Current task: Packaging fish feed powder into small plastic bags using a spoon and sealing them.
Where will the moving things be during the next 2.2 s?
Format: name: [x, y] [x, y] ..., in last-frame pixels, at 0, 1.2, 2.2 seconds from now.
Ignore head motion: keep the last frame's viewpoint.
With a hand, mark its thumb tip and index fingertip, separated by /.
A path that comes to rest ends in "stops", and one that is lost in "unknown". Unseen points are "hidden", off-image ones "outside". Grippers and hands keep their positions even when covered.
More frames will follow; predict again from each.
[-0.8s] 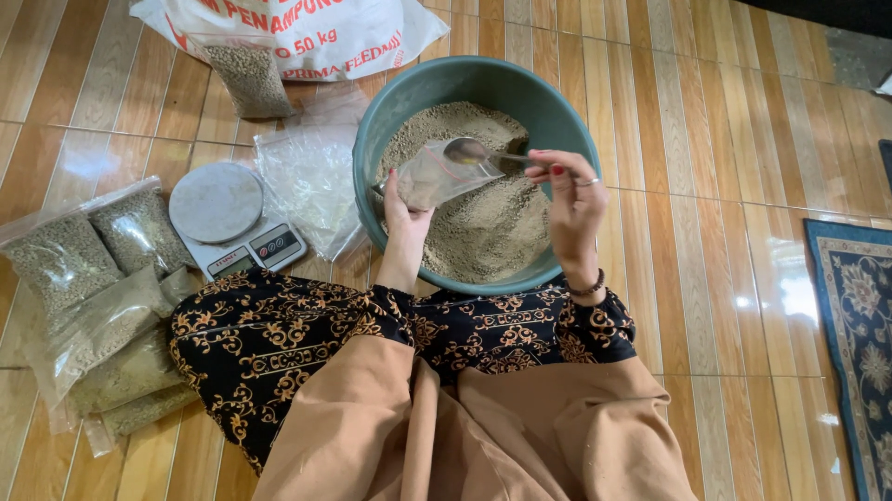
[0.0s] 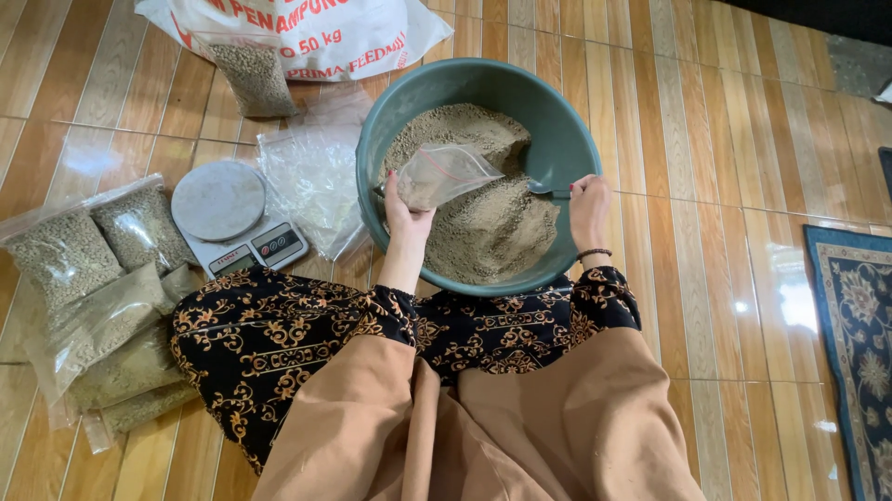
metal spoon: [552, 192] [544, 188] [515, 234]
right hand: [580, 188]/[574, 197] [560, 207]/[558, 206] [535, 241]/[519, 239]

